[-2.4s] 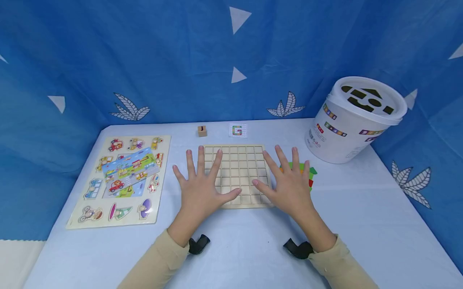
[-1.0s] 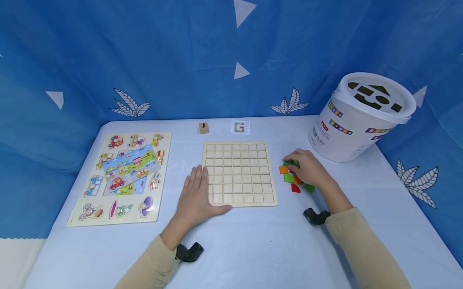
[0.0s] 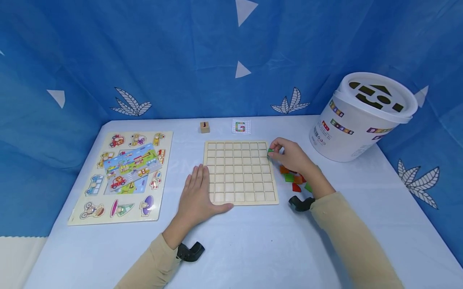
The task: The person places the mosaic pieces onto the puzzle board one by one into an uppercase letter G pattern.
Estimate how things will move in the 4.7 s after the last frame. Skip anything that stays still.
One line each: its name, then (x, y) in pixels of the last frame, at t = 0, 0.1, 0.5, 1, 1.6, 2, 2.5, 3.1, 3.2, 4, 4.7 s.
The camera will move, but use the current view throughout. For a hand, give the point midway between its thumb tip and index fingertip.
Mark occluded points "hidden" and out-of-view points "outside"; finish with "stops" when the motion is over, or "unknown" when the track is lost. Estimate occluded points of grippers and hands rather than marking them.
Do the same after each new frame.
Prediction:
dark green quarter-circle tile: (271, 151) (263, 150) (247, 150) stops
orange square tile: (284, 170) (284, 170) (284, 170) (284, 170) (284, 170) (284, 170) (280, 163) (244, 152) (241, 153) (237, 152) (237, 152)
right hand: (270, 153) (263, 151) (246, 152) (244, 155) (278, 156) (283, 171) (279, 164) (243, 151) (240, 152) (235, 153) (250, 151)

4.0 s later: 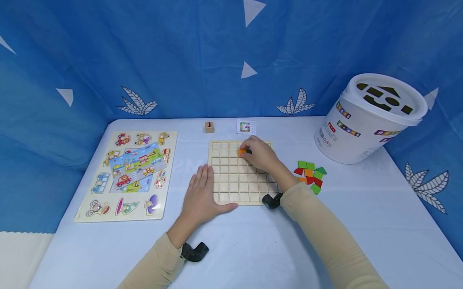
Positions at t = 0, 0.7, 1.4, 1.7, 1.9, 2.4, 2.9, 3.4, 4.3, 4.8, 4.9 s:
light green square tile: (302, 165) (302, 165) (302, 165) (303, 164) (302, 164) (299, 163) (270, 154) (237, 153) (233, 153) stops
right hand: (240, 153) (255, 151) (303, 165) (306, 165) (304, 165) (301, 164) (271, 153) (238, 152) (233, 156) (256, 156) (265, 157)

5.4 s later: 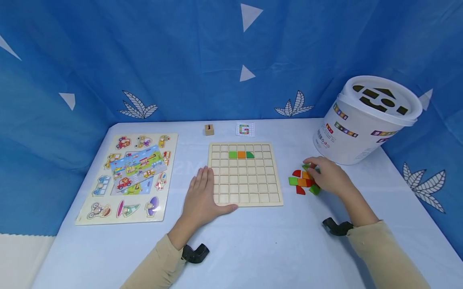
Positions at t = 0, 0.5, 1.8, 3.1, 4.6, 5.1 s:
dark green quarter-circle tile: (321, 171) (321, 171) (324, 178) (319, 171) (224, 154) (224, 155)
right hand: (306, 169) (322, 175) (325, 180) (322, 170) (222, 155) (221, 156)

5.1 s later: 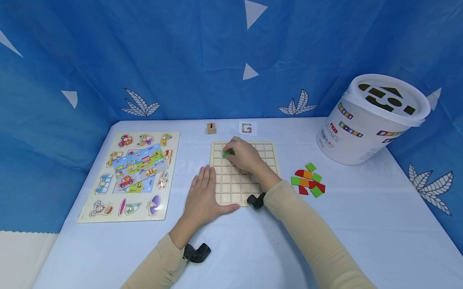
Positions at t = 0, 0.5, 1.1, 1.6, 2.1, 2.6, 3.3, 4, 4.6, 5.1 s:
light green square tile: (311, 167) (311, 167) (311, 167) (311, 167) (310, 167) (309, 166) (304, 162) (257, 159) (230, 161) (226, 161)
right hand: (223, 155) (224, 156) (244, 151) (287, 162) (311, 169) (310, 169) (306, 163) (257, 158) (229, 160) (225, 161)

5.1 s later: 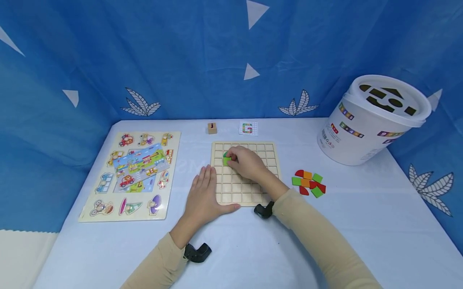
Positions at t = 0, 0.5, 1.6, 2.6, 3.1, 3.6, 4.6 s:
orange square tile: (307, 175) (307, 175) (307, 174) (301, 171) (270, 170) (242, 167) (226, 170)
right hand: (226, 161) (229, 166) (308, 176) (302, 173) (269, 170) (240, 168) (226, 172)

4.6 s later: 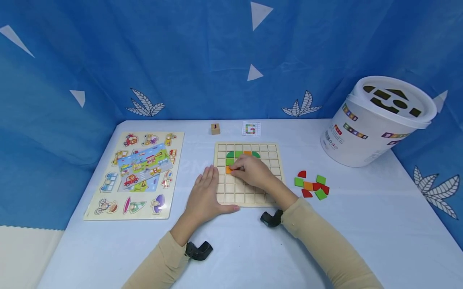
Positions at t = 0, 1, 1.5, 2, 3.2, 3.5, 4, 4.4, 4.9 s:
light green square tile: (299, 181) (299, 181) (298, 181) (299, 181) (265, 172) (246, 173) (232, 176) stops
right hand: (229, 172) (288, 176) (299, 182) (298, 183) (262, 174) (242, 176) (227, 179) stops

